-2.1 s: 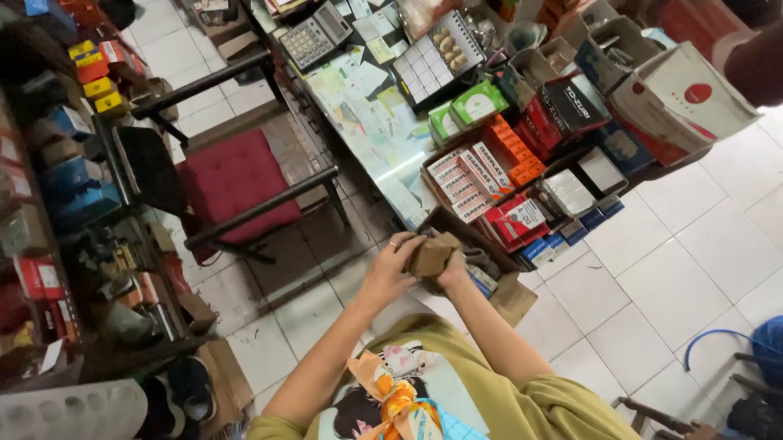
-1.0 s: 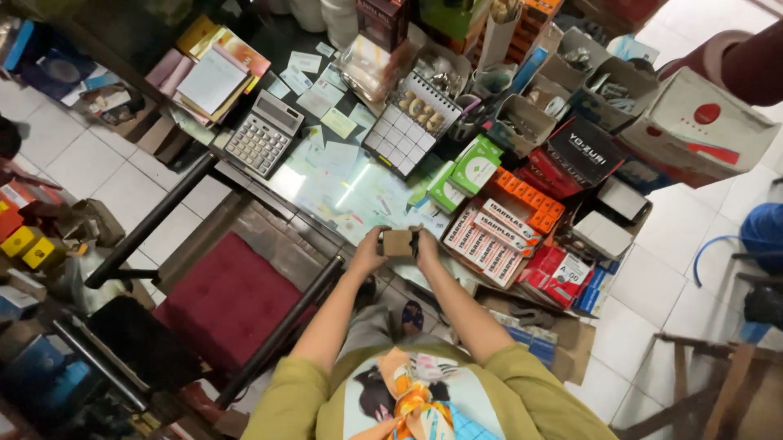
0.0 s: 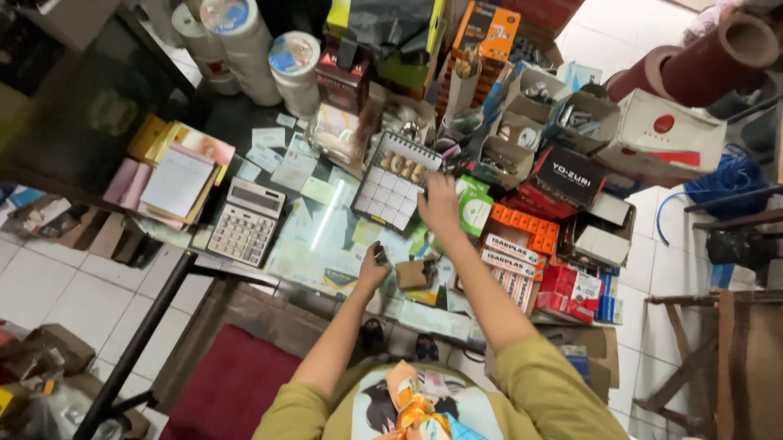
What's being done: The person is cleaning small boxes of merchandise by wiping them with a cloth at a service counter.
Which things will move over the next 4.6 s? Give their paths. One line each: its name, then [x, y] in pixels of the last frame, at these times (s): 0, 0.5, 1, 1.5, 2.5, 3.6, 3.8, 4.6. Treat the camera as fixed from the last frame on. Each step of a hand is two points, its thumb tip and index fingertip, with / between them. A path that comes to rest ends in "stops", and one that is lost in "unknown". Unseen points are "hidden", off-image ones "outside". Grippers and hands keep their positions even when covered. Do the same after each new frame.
spiral desk calendar: [396, 182] [393, 191] [379, 211] [357, 192] [319, 163] [319, 182] [320, 186] [321, 189]
left hand: [389, 272]/[378, 243] [381, 226]/[368, 221] [359, 206]/[379, 211] [334, 190]/[352, 195] [281, 175]/[311, 193] [283, 153]/[273, 163] [287, 152]/[276, 166] [282, 163]/[273, 177]
right hand: [420, 195]/[424, 176] [408, 164]/[411, 149] [394, 204]/[385, 191] [371, 176]/[362, 165] [333, 139]/[303, 127] [340, 180]/[338, 157] [341, 179]/[354, 168] [342, 181]/[352, 174]

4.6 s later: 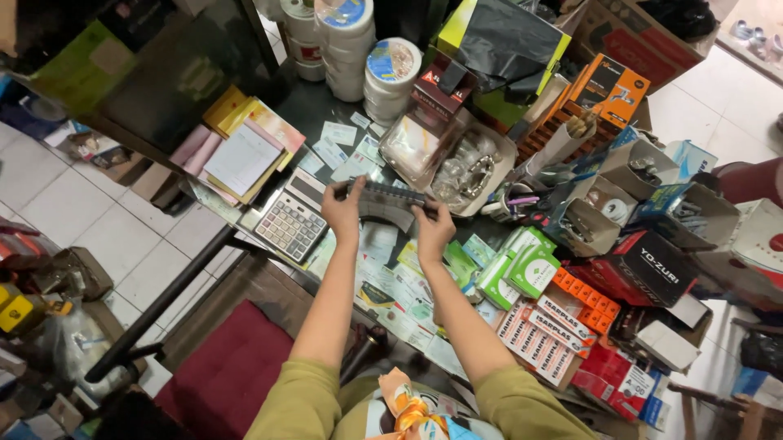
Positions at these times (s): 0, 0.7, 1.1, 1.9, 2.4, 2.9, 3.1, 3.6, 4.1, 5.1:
small brown cardboard box: [448, 311] [448, 311] [448, 311] [448, 311] [448, 311] [448, 311] [448, 311] [448, 311] [456, 310] [438, 294]
spiral desk calendar: [388, 205] [385, 216] [383, 227] [335, 126] [341, 121] [343, 125] stops
left hand: [363, 176]/[348, 185] [364, 176]/[346, 181] [362, 198]/[339, 198] [310, 94]/[300, 86] [324, 116]/[302, 83] [342, 133]/[308, 108] [345, 135]/[301, 111] [400, 261]/[394, 240] [443, 324]/[453, 292] [421, 308]/[433, 278]
right hand: [415, 206]/[427, 201] [414, 207]/[427, 193] [415, 223]/[427, 209] [370, 115]/[377, 92] [371, 114]/[375, 95] [381, 131]/[391, 102] [400, 146]/[409, 121] [494, 248]/[501, 229] [483, 349]/[485, 336] [461, 327]/[464, 319]

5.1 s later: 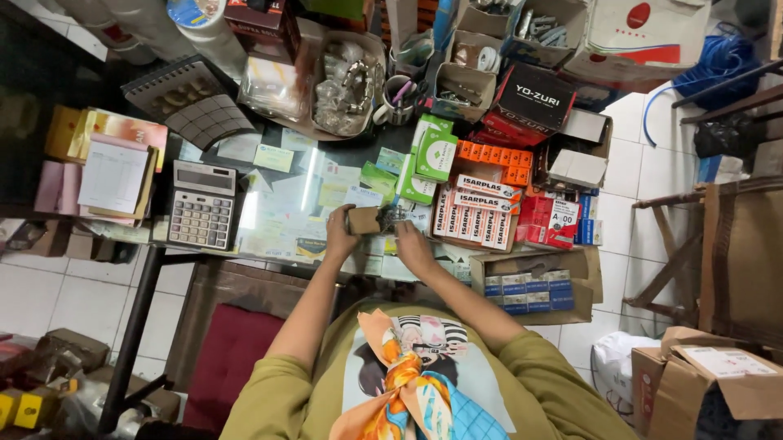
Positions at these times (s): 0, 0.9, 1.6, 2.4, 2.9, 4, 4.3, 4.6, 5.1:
small brown cardboard box: [363, 220] [354, 220] [366, 224] [344, 219] [356, 217] [380, 223] [385, 230] [371, 225] [357, 224]
left hand: [354, 239]/[353, 207] [345, 233]/[344, 203] [357, 239]/[360, 206] [335, 237]/[335, 204] [354, 237]/[347, 205] [377, 243]/[372, 209] [383, 248]/[376, 215] [373, 246]/[360, 215] [364, 240]/[343, 222]
right hand: [399, 239]/[400, 231] [391, 221]/[389, 219] [381, 242]/[373, 229] [388, 228]/[380, 218] [383, 225]/[382, 220] [390, 227]/[389, 220] [397, 232]/[394, 214] [397, 230]/[391, 220] [406, 235]/[395, 224]

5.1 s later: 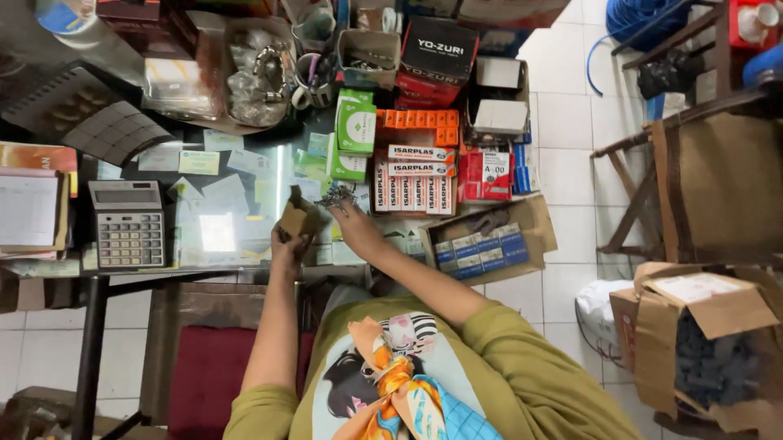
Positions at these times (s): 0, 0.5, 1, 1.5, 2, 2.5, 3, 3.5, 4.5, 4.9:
small brown cardboard box: [298, 218] [287, 247] [365, 297] [413, 288] [480, 287] [519, 292] [531, 298] [505, 295] [510, 309] [417, 300]
grey-brown wiping cloth: [491, 221] [497, 229] [490, 257] [432, 292] [506, 299] [547, 286] [546, 302] [536, 296] [517, 320] [498, 264]
left hand: [308, 232]/[286, 218] [288, 265]/[278, 252] [368, 326]/[354, 277] [404, 293]/[408, 271] [492, 289]/[468, 271] [521, 299]/[505, 273] [539, 304]/[514, 272] [517, 301]/[501, 277] [533, 344]/[520, 307] [448, 304]/[412, 277]
right hand: [344, 218]/[330, 208] [494, 242]/[502, 235] [510, 263]/[521, 261] [425, 302]/[429, 293] [505, 307]/[508, 299] [552, 282]/[560, 272] [549, 293]/[551, 279] [534, 290]/[533, 277] [512, 293]/[496, 286] [495, 254]/[499, 229]

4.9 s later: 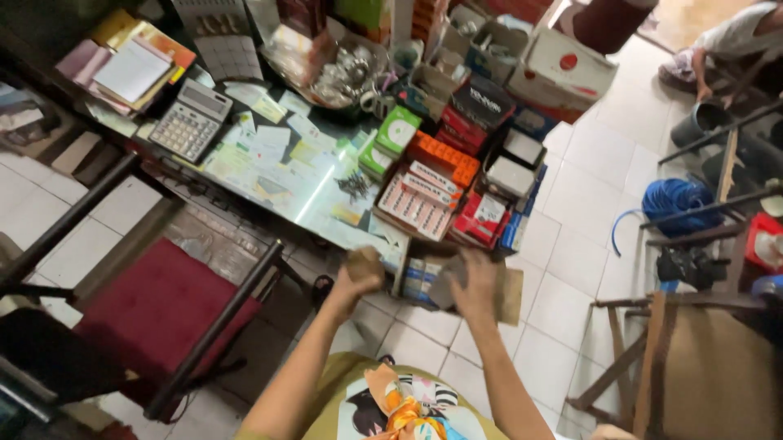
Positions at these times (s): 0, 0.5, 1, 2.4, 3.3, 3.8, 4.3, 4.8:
small brown cardboard box: [363, 266] [315, 203] [296, 127] [361, 275] [364, 294] [337, 274] [333, 238] [341, 225]
black-handled scissors: hidden hidden hidden [417, 291] [406, 320] [373, 295] [353, 258] [356, 245]
left hand: [387, 277]/[370, 251] [320, 227]/[321, 191] [302, 148]/[304, 114] [360, 299]/[360, 253] [356, 324]/[377, 277] [330, 298]/[351, 262] [322, 253]/[343, 239] [329, 238]/[346, 225]
right hand: [449, 273]/[462, 248] [396, 86]/[399, 76] [394, 77]/[399, 75] [420, 318]/[443, 291] [390, 337]/[414, 317] [361, 315]/[379, 312] [336, 272]/[350, 282] [343, 258]/[348, 270]

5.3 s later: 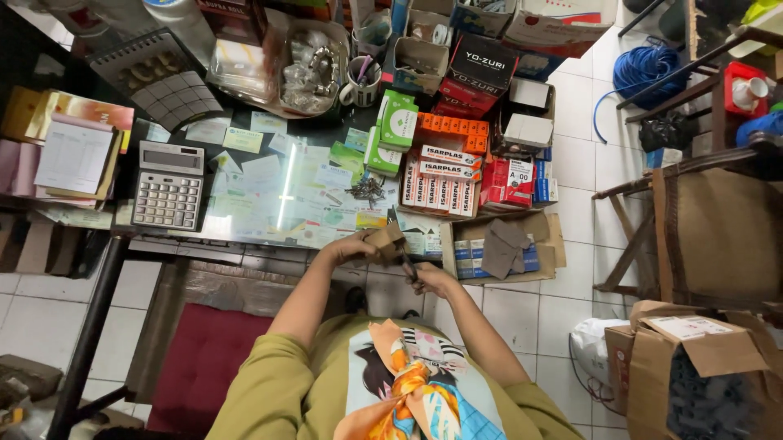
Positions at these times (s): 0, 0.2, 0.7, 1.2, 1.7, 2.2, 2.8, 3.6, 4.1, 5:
small brown cardboard box: [384, 241] [383, 240] [375, 250] [370, 251] [370, 245] [379, 247] [386, 242] [350, 234] [307, 248] [290, 237]
black-handled scissors: [407, 263] [406, 256] [405, 261] [403, 260] [404, 256] [401, 248] [409, 254] [404, 239] [402, 41] [358, 47]
left hand: [383, 256]/[389, 239] [381, 249]/[383, 231] [368, 237]/[376, 238] [370, 237]/[377, 246] [371, 230]/[375, 243] [379, 235]/[384, 248] [388, 241]/[390, 234] [334, 224]/[351, 229] [288, 246]/[307, 241] [269, 234]/[288, 227]
right hand: [399, 265]/[404, 275] [399, 261]/[406, 273] [398, 278]/[413, 270] [394, 279]/[405, 274] [394, 272]/[405, 275] [392, 263]/[404, 271] [399, 262]/[408, 273] [415, 261]/[420, 245] [404, 74]/[405, 57] [365, 63]/[368, 60]

